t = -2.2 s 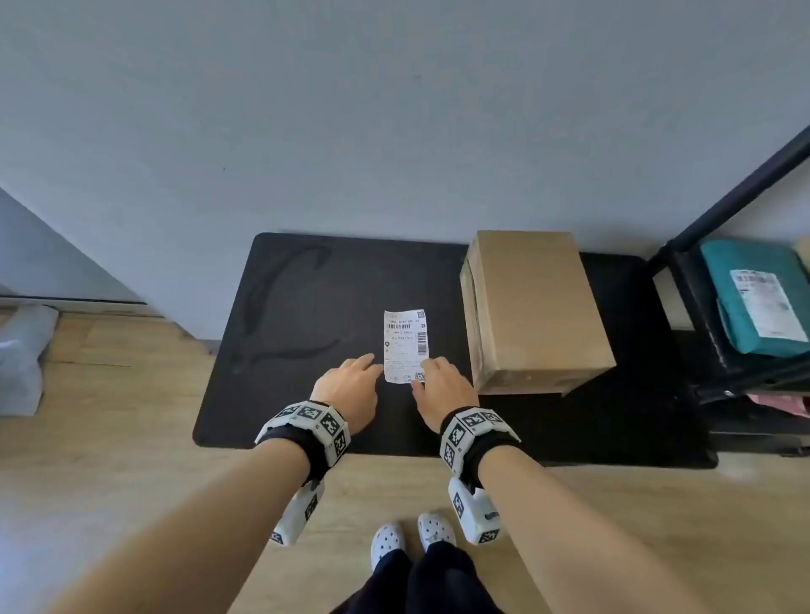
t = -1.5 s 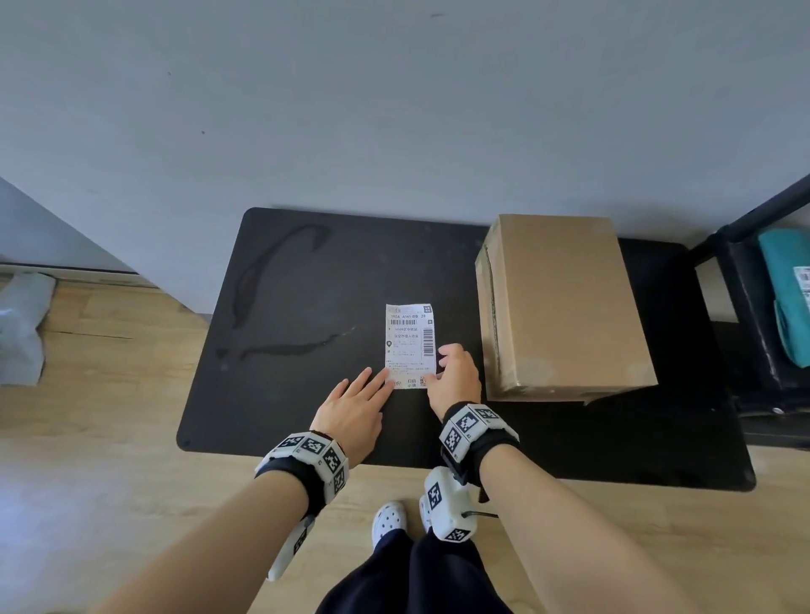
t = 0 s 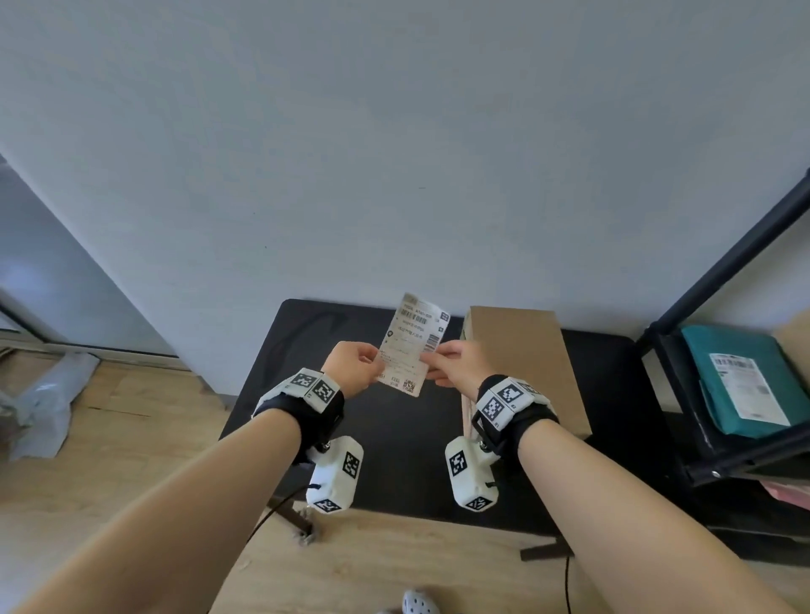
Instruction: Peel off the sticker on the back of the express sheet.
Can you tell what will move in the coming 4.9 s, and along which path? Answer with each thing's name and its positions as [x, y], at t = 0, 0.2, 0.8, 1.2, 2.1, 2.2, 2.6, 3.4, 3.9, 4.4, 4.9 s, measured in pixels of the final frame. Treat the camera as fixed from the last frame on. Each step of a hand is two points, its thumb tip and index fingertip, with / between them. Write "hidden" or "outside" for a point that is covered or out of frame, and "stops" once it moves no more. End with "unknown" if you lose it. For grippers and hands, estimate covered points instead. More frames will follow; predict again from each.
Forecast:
left hand: [380, 363]/[388, 369] [384, 358]/[389, 364] [382, 351]/[383, 359] [384, 338]/[379, 346] [413, 339]/[397, 324] [412, 339]/[399, 325] [415, 333]/[397, 323] [407, 327]/[403, 325] [402, 313]/[403, 323] [399, 313]/[396, 321] [399, 321]/[397, 326]
right hand: [423, 353]/[425, 353] [437, 335]/[436, 335] [445, 332]/[446, 333] [409, 342]/[406, 334] [401, 324]/[397, 325] [402, 325]/[398, 326] [405, 323]/[398, 328] [407, 319]/[402, 325] [403, 319]/[399, 321] [397, 326]/[400, 318] [398, 335]/[397, 318]

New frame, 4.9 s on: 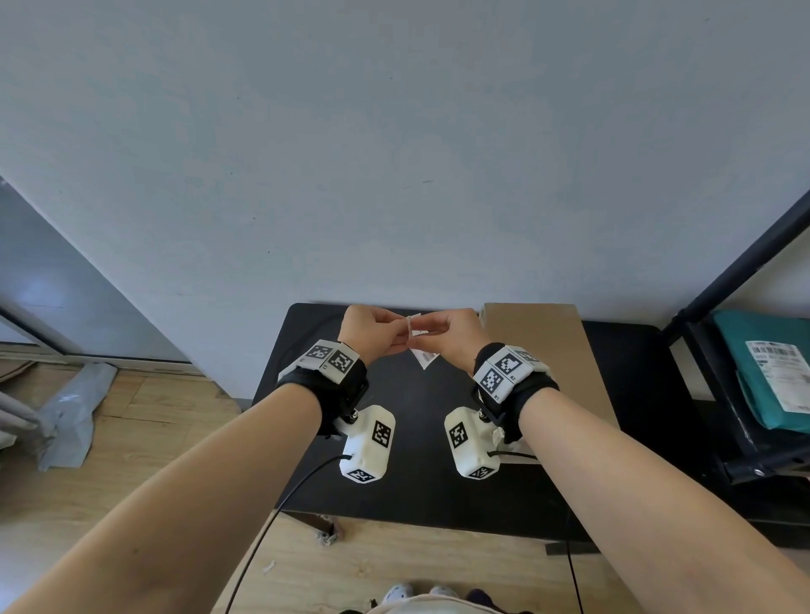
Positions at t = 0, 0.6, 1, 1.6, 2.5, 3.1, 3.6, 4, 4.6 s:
white printed shipping label: [421, 349] [408, 363] [401, 365] [406, 366] [403, 328] [393, 324] [395, 321] [397, 319] [404, 324]
right hand: [410, 341]/[407, 322] [402, 337]/[400, 339] [406, 336]/[404, 338] [412, 333]/[407, 340] [408, 329]/[408, 330] [409, 316]/[400, 325] [413, 325]/[409, 328] [405, 325]/[401, 335] [415, 328]/[408, 329]

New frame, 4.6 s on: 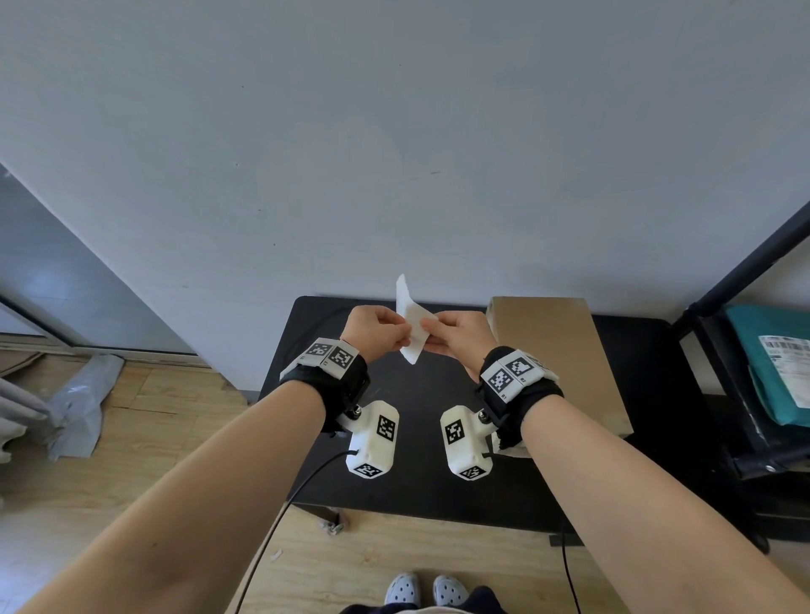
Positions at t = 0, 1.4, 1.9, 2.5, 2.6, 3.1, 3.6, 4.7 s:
white printed shipping label: [413, 318] [425, 328] [414, 322] [419, 311] [416, 315] [427, 331] [415, 327] [438, 331]
white label backing paper: [404, 317] [399, 329] [400, 322] [396, 309] [393, 312] [384, 333] [379, 330] [374, 331]
left hand: [405, 328]/[407, 331] [384, 333]/[388, 336] [418, 340]/[415, 342] [413, 335]/[412, 336] [409, 341]/[409, 341] [374, 329]/[373, 337] [369, 328]/[362, 336] [351, 329]/[349, 332]
right hand: [424, 322]/[417, 323] [444, 322]/[437, 325] [425, 317]/[418, 334] [416, 336]/[414, 340] [421, 338]/[419, 344] [438, 341]/[434, 342] [425, 319]/[424, 335] [462, 327]/[461, 330]

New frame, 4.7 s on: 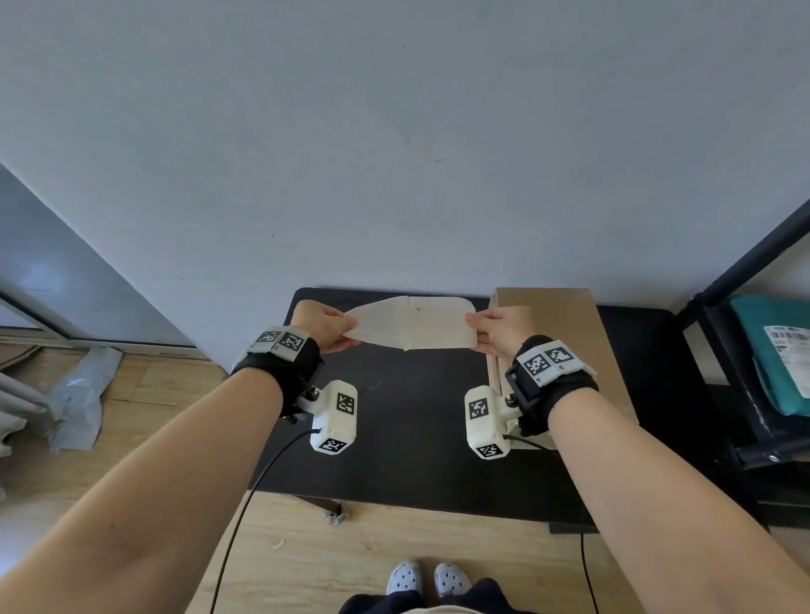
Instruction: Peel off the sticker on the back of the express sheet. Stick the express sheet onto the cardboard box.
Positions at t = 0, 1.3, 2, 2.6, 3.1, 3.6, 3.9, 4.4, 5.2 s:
white printed shipping label: [442, 323] [479, 326] [446, 326] [498, 310] [573, 310] [565, 342] [565, 356] stops
white label backing paper: [377, 323] [398, 366] [396, 383] stops
left hand: [353, 321]/[351, 324] [368, 370]/[375, 364] [416, 310]/[411, 332] [466, 314]/[466, 320] [539, 320]/[543, 322] [555, 373]/[538, 354] [558, 378]/[535, 354] [552, 382]/[531, 356] [538, 381]/[522, 350]
right hand: [466, 319]/[465, 322] [495, 321]/[494, 317] [458, 320]/[456, 316] [489, 335]/[490, 325] [585, 320]/[585, 319] [589, 371]/[591, 358] [579, 376]/[591, 360] [575, 378]/[593, 360] [554, 401]/[541, 367]

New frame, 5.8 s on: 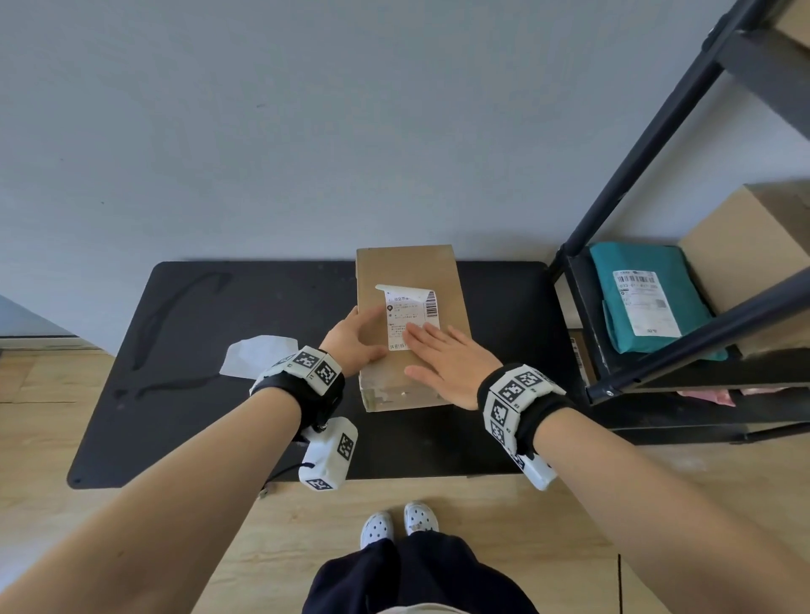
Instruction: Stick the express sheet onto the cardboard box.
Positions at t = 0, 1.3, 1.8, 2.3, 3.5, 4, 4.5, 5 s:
left hand: [386, 351]/[390, 304] [399, 392]/[366, 300] [391, 386]/[378, 300] [394, 388]/[378, 306] [397, 373]/[378, 304] [396, 374]/[378, 305] [396, 376]/[378, 305] [398, 344]/[361, 324]
right hand: [409, 366]/[406, 330] [414, 300]/[418, 271] [387, 297]/[387, 271] [391, 357]/[386, 323] [431, 305]/[432, 278] [387, 295]/[391, 270] [409, 369]/[398, 339] [424, 346]/[464, 299]

